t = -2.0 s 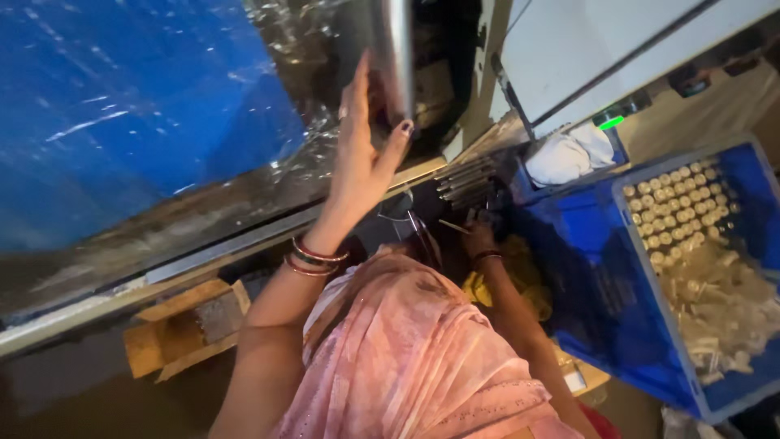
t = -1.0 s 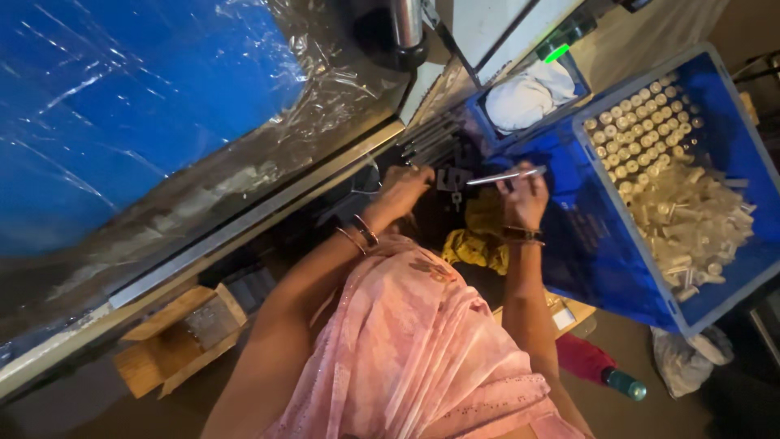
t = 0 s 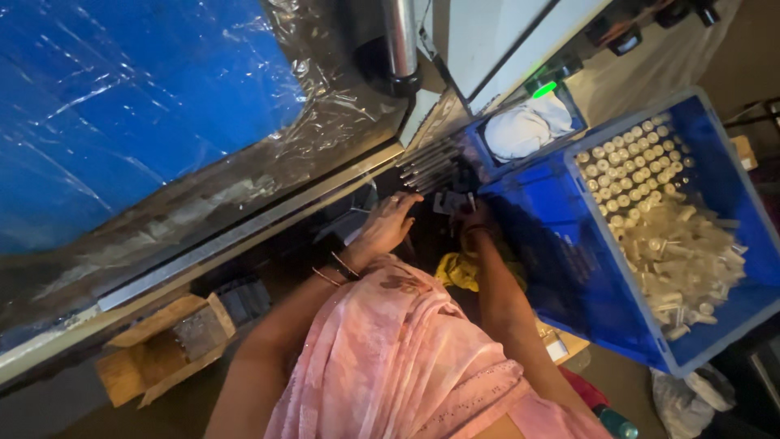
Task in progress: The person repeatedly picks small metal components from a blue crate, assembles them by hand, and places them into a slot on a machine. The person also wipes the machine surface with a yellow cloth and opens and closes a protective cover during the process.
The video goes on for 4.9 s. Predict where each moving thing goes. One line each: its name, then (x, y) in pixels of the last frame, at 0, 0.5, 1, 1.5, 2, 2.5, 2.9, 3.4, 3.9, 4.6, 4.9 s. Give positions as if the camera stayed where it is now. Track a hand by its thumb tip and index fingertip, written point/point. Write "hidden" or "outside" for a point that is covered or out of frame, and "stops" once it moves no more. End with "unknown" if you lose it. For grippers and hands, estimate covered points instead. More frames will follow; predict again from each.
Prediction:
shiny steel pin: (472, 202) (450, 199) (456, 190) (469, 189) (447, 191) (435, 200) (434, 201) (420, 208) (431, 220) (473, 193) (451, 195)
flat slotted metal gauge: (445, 202) (434, 212) (415, 200) (435, 197) (441, 203) (434, 210) (427, 205) (421, 216) (426, 214) (396, 196) (388, 221)
left hand: (411, 220)/(419, 196) (419, 222)/(423, 194) (417, 198)/(419, 205) (430, 202)/(438, 199) (428, 196)/(433, 201) (449, 233)/(441, 190) (433, 207)/(431, 188) (423, 195)/(417, 205) (431, 190)/(425, 203) (401, 176)/(399, 189) (389, 199)/(400, 199)
right hand: (446, 198)/(455, 188) (428, 212)/(433, 200) (459, 204)/(458, 178) (470, 183)/(462, 179) (423, 211)/(440, 201) (420, 213)/(430, 201) (415, 211)/(424, 205) (418, 226)/(422, 220) (420, 226)/(422, 224) (450, 191)/(466, 193) (436, 188)/(445, 190)

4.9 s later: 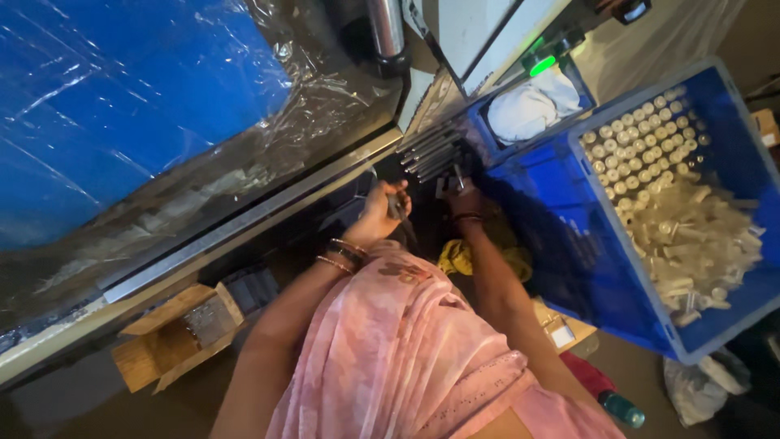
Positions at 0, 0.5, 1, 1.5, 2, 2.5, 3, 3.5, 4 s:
shiny steel pin: (459, 178) (448, 185) (459, 208) (448, 203) (456, 175) (418, 206) (480, 176) (449, 177) (462, 179)
flat slotted metal gauge: (395, 206) (404, 221) (408, 222) (413, 224) (417, 225) (403, 214) (387, 203) (388, 218) hidden
U-shaped metal gauge: (448, 187) (437, 196) (425, 181) (435, 185) (449, 190) (413, 208) (392, 188) (388, 210) hidden
small notched metal gauge: hidden hidden (447, 189) (447, 189) (447, 189) (447, 189) (447, 189) (439, 192) (432, 195)
left hand: (396, 183)/(407, 183) (413, 184)/(427, 206) (426, 182)/(432, 177) (424, 184)/(436, 186) (432, 187)/(437, 200) (413, 182)/(423, 184) (387, 161)/(402, 168) (393, 177)/(392, 194) (427, 193)/(429, 201)
right hand: (444, 171)/(454, 173) (432, 200)/(434, 187) (439, 206)/(437, 205) (440, 196)/(445, 190) (429, 205)/(455, 166) (417, 218)/(416, 198) (451, 174)/(470, 175) (427, 187)/(445, 171) (438, 198)/(448, 183)

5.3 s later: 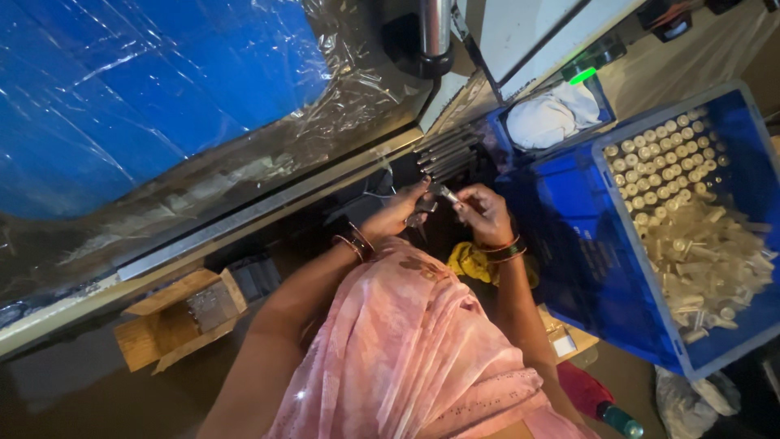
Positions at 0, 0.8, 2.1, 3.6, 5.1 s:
shiny steel pin: (452, 198) (483, 171) (460, 194) (465, 200) (495, 253)
flat slotted metal gauge: (417, 218) (397, 212) (425, 224) (431, 238) hidden
small notched metal gauge: (429, 199) (403, 192) (434, 209) hidden hidden
left hand: (428, 176)/(432, 195) (399, 173)/(414, 179) (434, 186)/(442, 196) (441, 226)/(455, 207) (485, 181)/(483, 165)
right hand: (458, 205)/(459, 197) (465, 167)/(474, 163) (468, 205)/(467, 190) (444, 208)/(459, 208) (490, 262)/(492, 251)

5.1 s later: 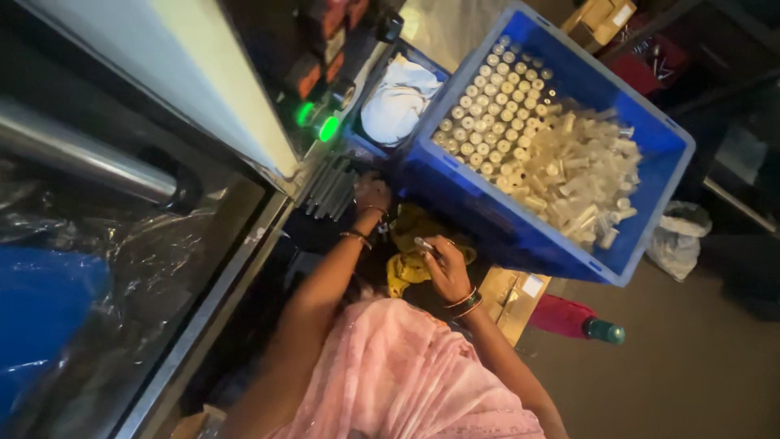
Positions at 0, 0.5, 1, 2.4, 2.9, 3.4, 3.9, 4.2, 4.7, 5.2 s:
shiny steel pin: (425, 245) (604, 134) (587, 75) hidden hidden hidden hidden hidden hidden hidden
steel pin: hidden hidden hidden hidden hidden hidden (362, 204) (363, 233) (403, 211) hidden
left hand: (388, 178)/(378, 165) (518, 136)/(547, 97) (504, 142)/(530, 99) (367, 214)/(369, 193) (348, 263)/(344, 243) (344, 265)/(341, 246) (358, 238)/(335, 238) (378, 237)/(353, 231) (328, 221)/(299, 231) (334, 227)/(348, 242)
right hand: (426, 255)/(422, 245) (575, 121)/(574, 127) (568, 66)/(576, 61) (392, 225)/(383, 215) (365, 223)/(357, 207) (337, 191)/(353, 183) (352, 219)/(351, 208) (378, 233)/(369, 225) (412, 225)/(409, 210) (374, 207)/(381, 209)

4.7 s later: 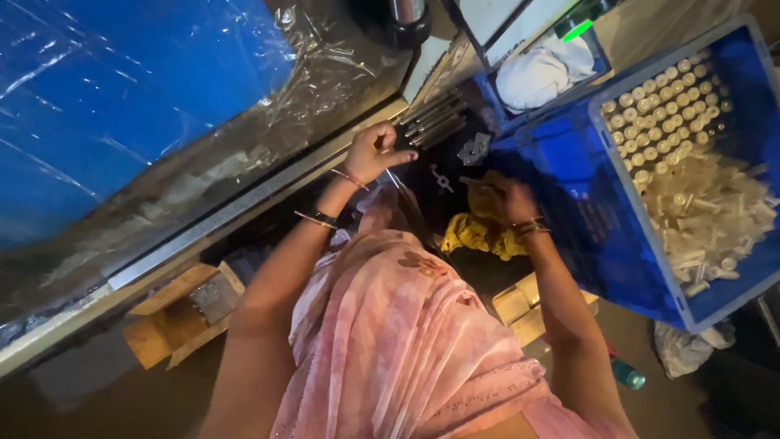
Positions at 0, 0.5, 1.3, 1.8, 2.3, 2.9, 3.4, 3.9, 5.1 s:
yellow cloth: (485, 228) (485, 228) (485, 228) (485, 228) (485, 228) (485, 228) (485, 228) (485, 228) (467, 152)
left hand: (414, 154)/(382, 150) (411, 164)/(415, 185) (408, 156)/(418, 168) (382, 152)/(413, 163) (372, 158)/(398, 157) (375, 161)/(379, 149) (233, 253)/(222, 251) (374, 172)/(388, 163) (444, 140)/(491, 156)
right hand: (480, 199)/(483, 184) (453, 164)/(458, 170) (431, 185)/(426, 183) (413, 155)/(408, 153) (391, 189)/(382, 182) (387, 175)/(380, 164) (376, 169)/(368, 161) (439, 176)/(437, 162) (492, 130)/(475, 122)

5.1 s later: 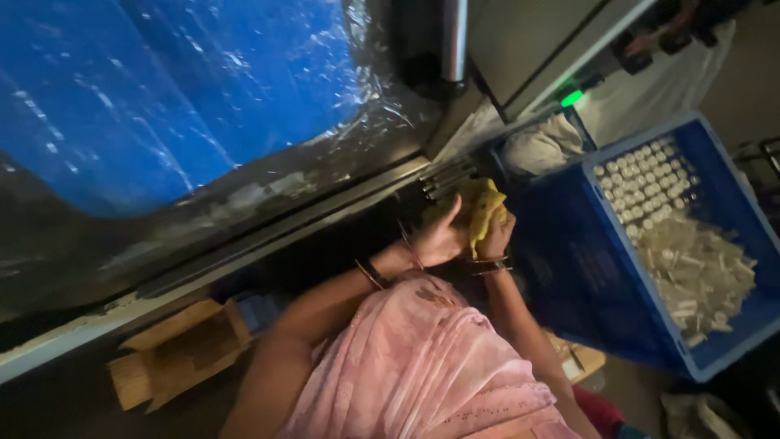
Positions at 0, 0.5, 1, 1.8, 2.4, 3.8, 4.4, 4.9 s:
yellow cloth: (477, 212) (410, 219) (418, 248) (442, 203) (432, 216) (384, 202) (457, 209) (435, 212)
left hand: (457, 199)/(498, 218) (417, 189)/(446, 197) (430, 213)/(451, 217) (450, 210)/(467, 200) (443, 239)/(455, 224) (397, 203)/(397, 178) (437, 194)/(448, 181) (441, 224)/(450, 215)
right hand: (498, 196)/(483, 189) (419, 245)/(432, 191) (414, 253)/(405, 219) (445, 180)/(426, 171) (419, 205)/(418, 186) (379, 248)/(379, 197) (449, 201)/(427, 190) (424, 206)/(409, 194)

